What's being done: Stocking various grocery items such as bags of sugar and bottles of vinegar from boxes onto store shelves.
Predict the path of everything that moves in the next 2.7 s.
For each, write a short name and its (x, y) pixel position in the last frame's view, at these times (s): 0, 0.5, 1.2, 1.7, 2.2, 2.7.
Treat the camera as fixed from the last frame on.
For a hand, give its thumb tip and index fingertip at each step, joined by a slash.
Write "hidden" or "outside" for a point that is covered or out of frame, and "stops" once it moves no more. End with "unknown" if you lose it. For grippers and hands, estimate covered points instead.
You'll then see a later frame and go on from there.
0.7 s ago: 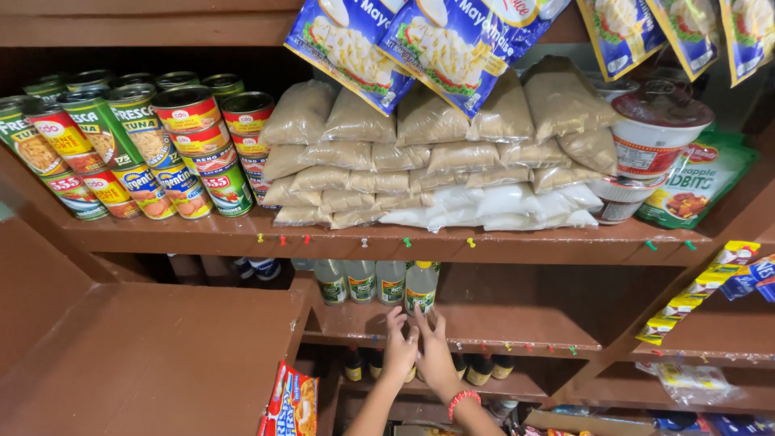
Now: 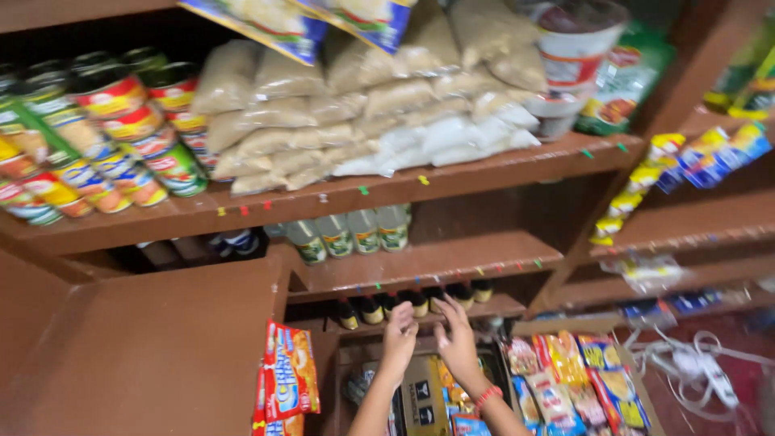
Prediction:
left hand: (416, 323)/(411, 305) outside outside outside outside outside
right hand: (440, 328)/(436, 298) outside outside outside outside outside

